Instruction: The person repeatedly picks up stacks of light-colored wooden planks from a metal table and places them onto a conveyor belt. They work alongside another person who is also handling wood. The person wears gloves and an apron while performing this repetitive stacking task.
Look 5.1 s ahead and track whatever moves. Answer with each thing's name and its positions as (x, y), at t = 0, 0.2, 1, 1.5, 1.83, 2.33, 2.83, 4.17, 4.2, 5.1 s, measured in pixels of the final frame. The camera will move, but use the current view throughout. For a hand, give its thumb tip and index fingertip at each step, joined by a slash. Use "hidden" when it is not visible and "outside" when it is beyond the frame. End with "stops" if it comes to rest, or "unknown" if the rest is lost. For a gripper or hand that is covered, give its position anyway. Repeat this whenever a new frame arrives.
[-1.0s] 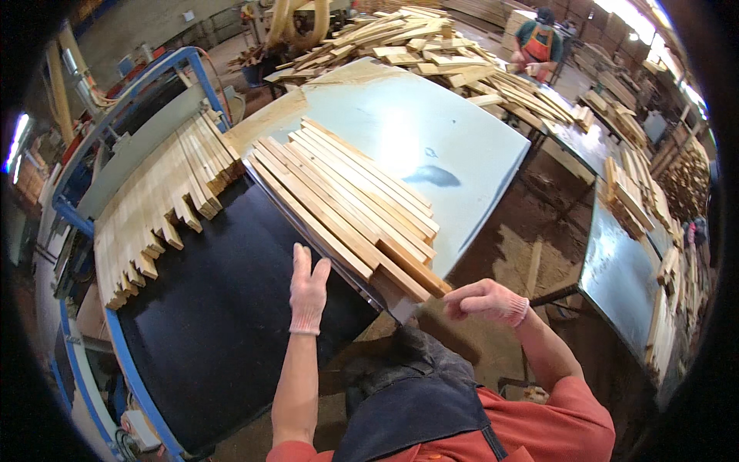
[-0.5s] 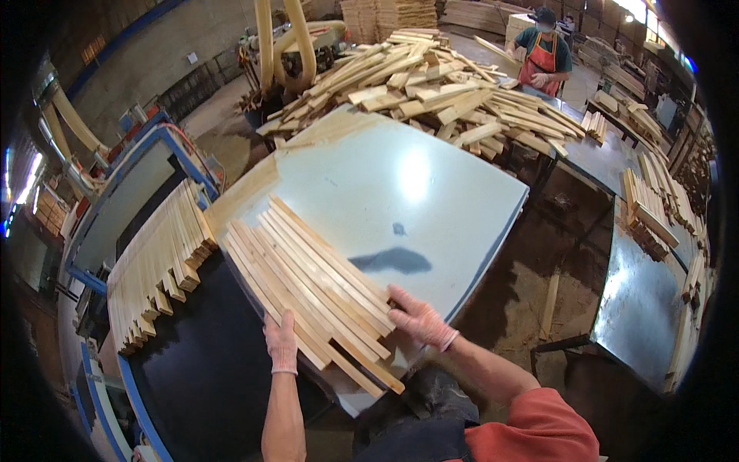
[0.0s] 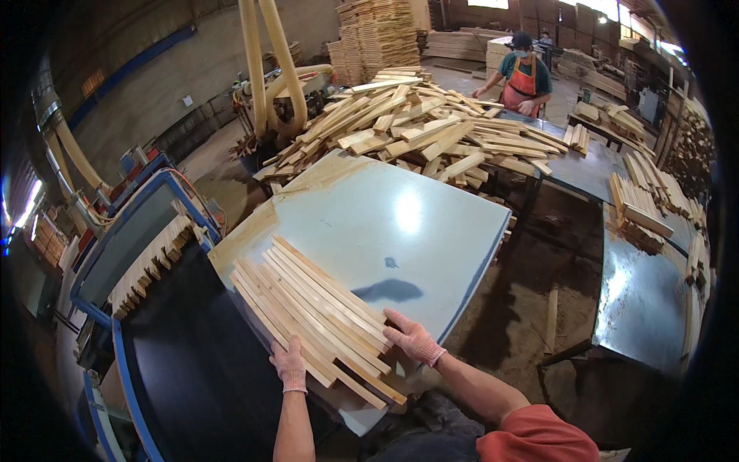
left hand: (298, 337)/(278, 336) (290, 339)/(283, 329) (478, 374)/(481, 361) (566, 358)/(561, 348) (593, 354)/(587, 348) (624, 340)/(615, 339) (644, 319)/(639, 317) (684, 352)/(679, 346) (684, 352)/(679, 346) (687, 344)/(683, 339)
right hand: (388, 330)/(390, 312) (404, 339)/(410, 320) (500, 443)/(500, 442) (551, 413)/(549, 413) (563, 416)/(564, 422) (597, 415)/(598, 416) (637, 403)/(636, 405) unknown

